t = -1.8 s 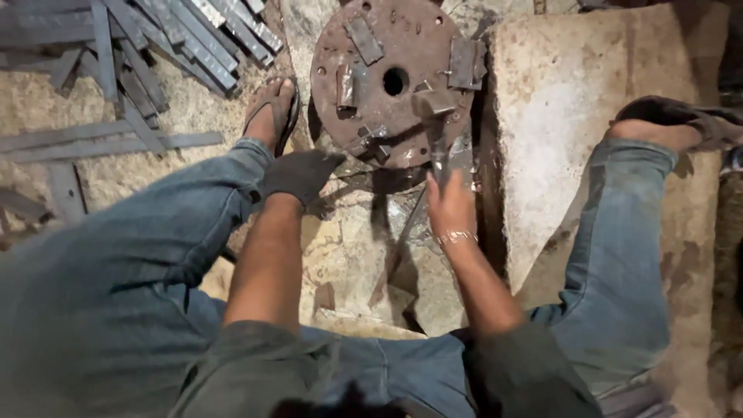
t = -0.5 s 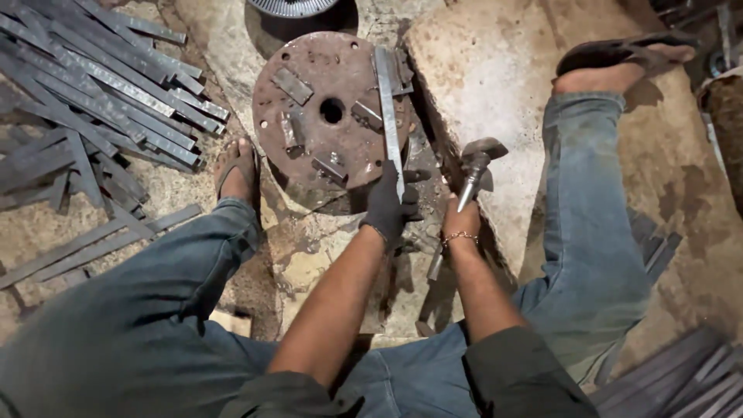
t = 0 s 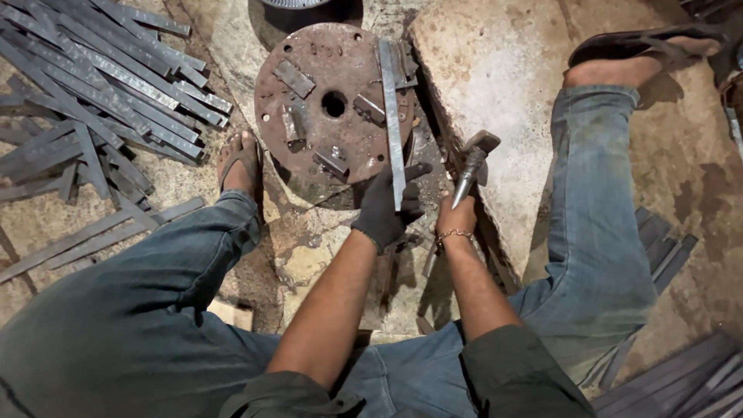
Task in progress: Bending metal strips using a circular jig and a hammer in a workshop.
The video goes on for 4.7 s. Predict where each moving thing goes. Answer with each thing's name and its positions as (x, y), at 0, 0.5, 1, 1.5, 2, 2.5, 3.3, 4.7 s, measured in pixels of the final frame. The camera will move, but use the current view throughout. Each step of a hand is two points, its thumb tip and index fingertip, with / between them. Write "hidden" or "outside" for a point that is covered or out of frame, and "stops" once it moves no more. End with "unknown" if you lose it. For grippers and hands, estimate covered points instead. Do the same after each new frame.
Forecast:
hammer with steel handle: (466, 181) (464, 184) (458, 186) (466, 181) (469, 168) (469, 168) (452, 171) (355, 173)
flat grey metal strip: (391, 122) (393, 118) (396, 112) (396, 113) (427, 131) (506, 135) (320, 138) (317, 134)
left hand: (393, 163)/(429, 169) (389, 142)/(430, 146) (387, 128)/(435, 133) (387, 132)/(433, 143) (435, 161)/(471, 184) (437, 178)/(413, 151) (300, 193)/(293, 193) (287, 189)/(293, 182)
right hand: (446, 193)/(458, 202) (446, 195)/(458, 203) (445, 197)/(456, 205) (455, 192)/(468, 201) (453, 154)/(476, 134) (481, 143)/(480, 148) (456, 182)/(483, 182) (390, 187)/(389, 192)

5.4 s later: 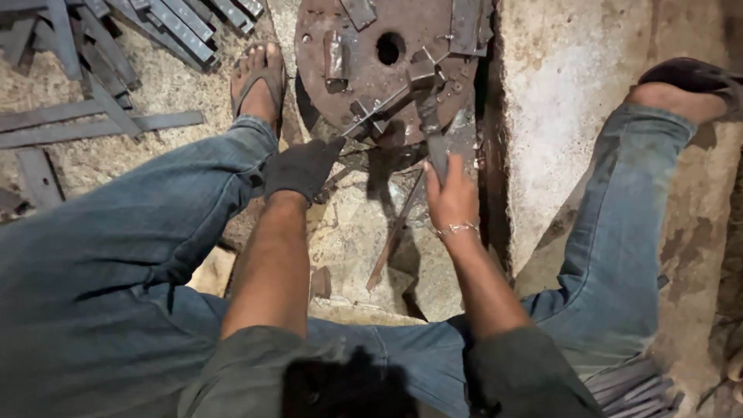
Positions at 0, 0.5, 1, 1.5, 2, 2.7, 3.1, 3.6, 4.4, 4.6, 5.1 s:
hammer with steel handle: (433, 130) (451, 145) (456, 126) (545, 139) (470, 129) (464, 153) (453, 167) (531, 224) (565, 223) stops
flat grey metal strip: (387, 102) (387, 107) (375, 108) (378, 115) (389, 114) (394, 119) (398, 134) (412, 118) (507, 199) (537, 225) (529, 249)
thin rusty metal bar: (396, 226) (396, 226) (396, 226) (396, 226) (396, 226) (396, 226) (396, 226) (396, 226) (396, 226) (410, 211) (442, 213)
left hand: (339, 141)/(321, 153) (336, 147)/(329, 150) (329, 154)/(335, 146) (338, 150)/(321, 162) (344, 148)/(327, 160) (336, 160)/(348, 151) (342, 162)/(348, 154) (386, 173)/(385, 203) (444, 211)/(437, 241) (430, 228)/(405, 218) (460, 221)/(450, 194)
right hand: (427, 165)/(445, 164) (444, 163)/(465, 158) (442, 166)/(463, 160) (483, 182)/(496, 175) (451, 169)/(466, 170) (446, 190)/(464, 187) (436, 184)/(459, 188) (504, 233)/(517, 242) (514, 197)/(502, 191) (549, 226)/(544, 211) (539, 247)/(536, 237)

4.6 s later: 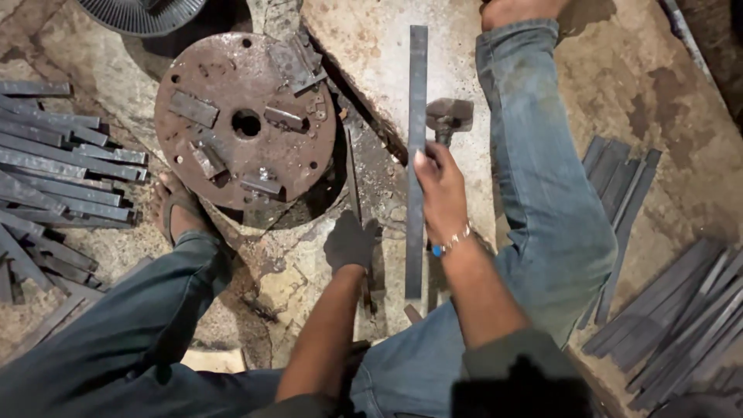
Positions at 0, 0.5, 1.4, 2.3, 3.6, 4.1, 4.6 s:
flat grey metal strip: (416, 160) (423, 183) (409, 177) (410, 173) stops
thin rusty metal bar: (358, 215) (373, 201) (395, 175) stops
left hand: (372, 218)/(352, 223) (376, 198)/(361, 182) (391, 155)/(388, 144) stops
right hand: (419, 156)/(417, 146) (424, 176)/(425, 170) (410, 168)/(410, 162) (410, 171)/(409, 159) (409, 166)/(409, 161) stops

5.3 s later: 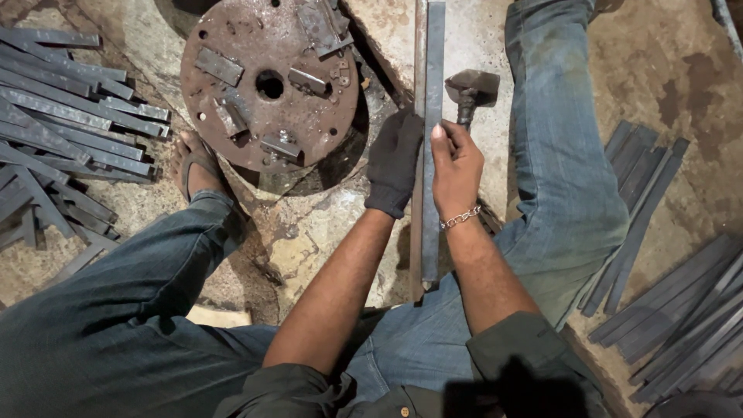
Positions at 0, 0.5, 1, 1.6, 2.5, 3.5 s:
flat grey metal strip: (433, 140) (431, 139) (430, 139) (429, 156) (353, 113) (286, 121)
thin rusty metal bar: (418, 145) (417, 145) (416, 145) (388, 188) (381, 216) (381, 216)
left hand: (413, 117)/(414, 110) (413, 117)/(411, 109) (411, 116)/(410, 106) (390, 182)/(380, 179) (325, 173)/(319, 167) (270, 179)/(274, 171)
right hand: (436, 131)/(435, 126) (434, 131)/(434, 125) (432, 132)/(434, 125) (435, 133)/(427, 129) (410, 149)/(404, 157) (451, 138)/(469, 135)

